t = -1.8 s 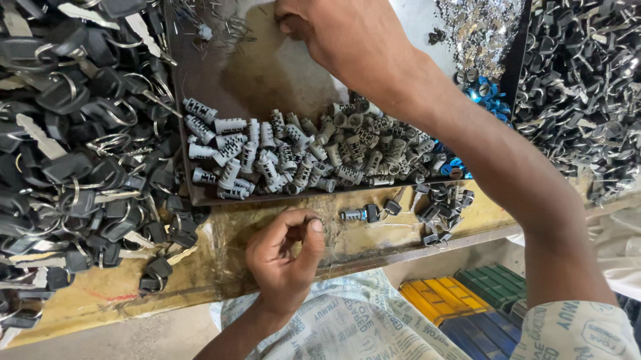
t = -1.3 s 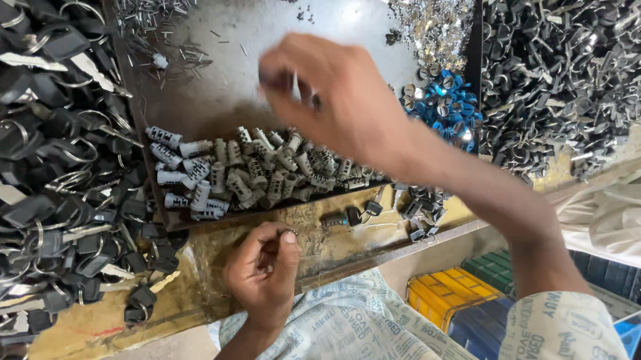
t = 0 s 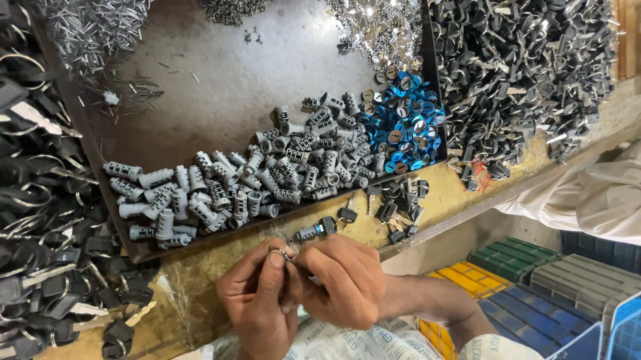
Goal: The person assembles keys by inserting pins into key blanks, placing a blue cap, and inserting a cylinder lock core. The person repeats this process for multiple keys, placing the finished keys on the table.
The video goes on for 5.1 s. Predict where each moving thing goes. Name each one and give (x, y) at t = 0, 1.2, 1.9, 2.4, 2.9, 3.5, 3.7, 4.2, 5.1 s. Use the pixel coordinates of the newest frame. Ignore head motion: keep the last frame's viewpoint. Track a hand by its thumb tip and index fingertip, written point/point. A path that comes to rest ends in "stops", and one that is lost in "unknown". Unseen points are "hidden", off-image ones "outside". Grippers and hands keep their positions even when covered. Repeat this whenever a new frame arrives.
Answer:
grey cylinder lock core: hidden hidden hidden hidden hidden hidden hidden (336, 96) (308, 250)
small round metal lock insert: (280, 252) (284, 246) (272, 250) (264, 244) (267, 246) (271, 246) (272, 245) (267, 248) (289, 252)
left hand: (274, 258)/(284, 243) (283, 251)/(294, 243) (266, 255)/(278, 251) (262, 250)/(271, 241) (265, 252)/(273, 247) (271, 251)/(279, 247) (272, 251)/(279, 247) (266, 252)/(275, 248) (282, 258)/(296, 260)
right hand: (297, 249)/(309, 251) (301, 260)/(289, 242) (441, 100)/(421, 104) unknown

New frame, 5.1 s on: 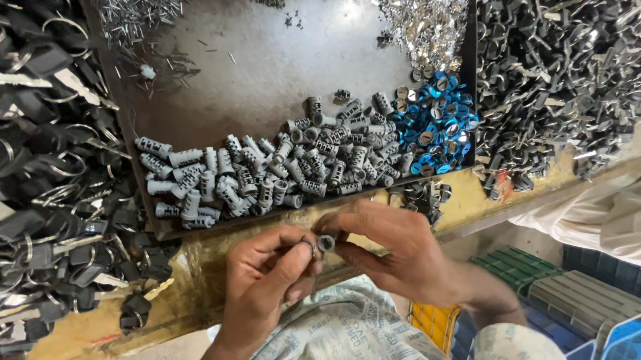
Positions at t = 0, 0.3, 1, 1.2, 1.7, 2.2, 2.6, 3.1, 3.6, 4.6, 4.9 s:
grey cylinder lock core: (325, 243) (327, 243) (325, 239) (324, 239) (323, 234) (298, 246) (291, 238) (295, 239) (314, 239) (291, 268) (281, 258)
blue cap: hidden hidden hidden hidden hidden hidden hidden (359, 68) (338, 131) (294, 265) (283, 255)
left hand: (299, 248)/(313, 251) (304, 245)/(310, 252) (311, 244)/(312, 248) (310, 241)/(312, 249) (317, 235)/(310, 232) (290, 240)/(289, 237) (286, 237)/(285, 229) (293, 239)/(291, 231) (313, 242)/(308, 230) (295, 264)/(297, 250) (286, 254)/(282, 243)
right hand: (340, 244)/(330, 219) (333, 249)/(331, 226) (323, 240)/(332, 227) (325, 239)/(331, 225) (321, 241)/(335, 230) (381, 183)/(377, 175) (393, 75)/(402, 75) (385, 66)/(368, 64) (344, 222)/(346, 212) (330, 274)/(318, 253) (355, 246)/(347, 211)

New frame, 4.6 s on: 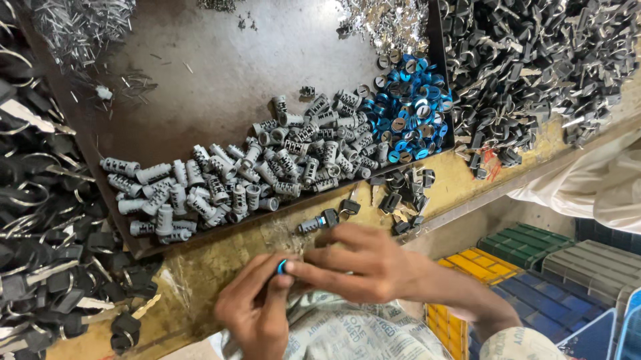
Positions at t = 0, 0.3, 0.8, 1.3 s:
grey cylinder lock core: (281, 270) (271, 262) (274, 257) (280, 258)
blue cap: (282, 267) (272, 259) (275, 254) (282, 255)
blue-capped lock core with black keys: (325, 219) (322, 219) (353, 209) (314, 283)
left hand: (284, 266)/(286, 252) (275, 257)/(270, 246) (281, 252)/(276, 239) (288, 253)/(283, 240)
right hand: (319, 273)/(302, 253) (346, 241)/(332, 207) (364, 233)/(357, 198) (371, 233)/(360, 222)

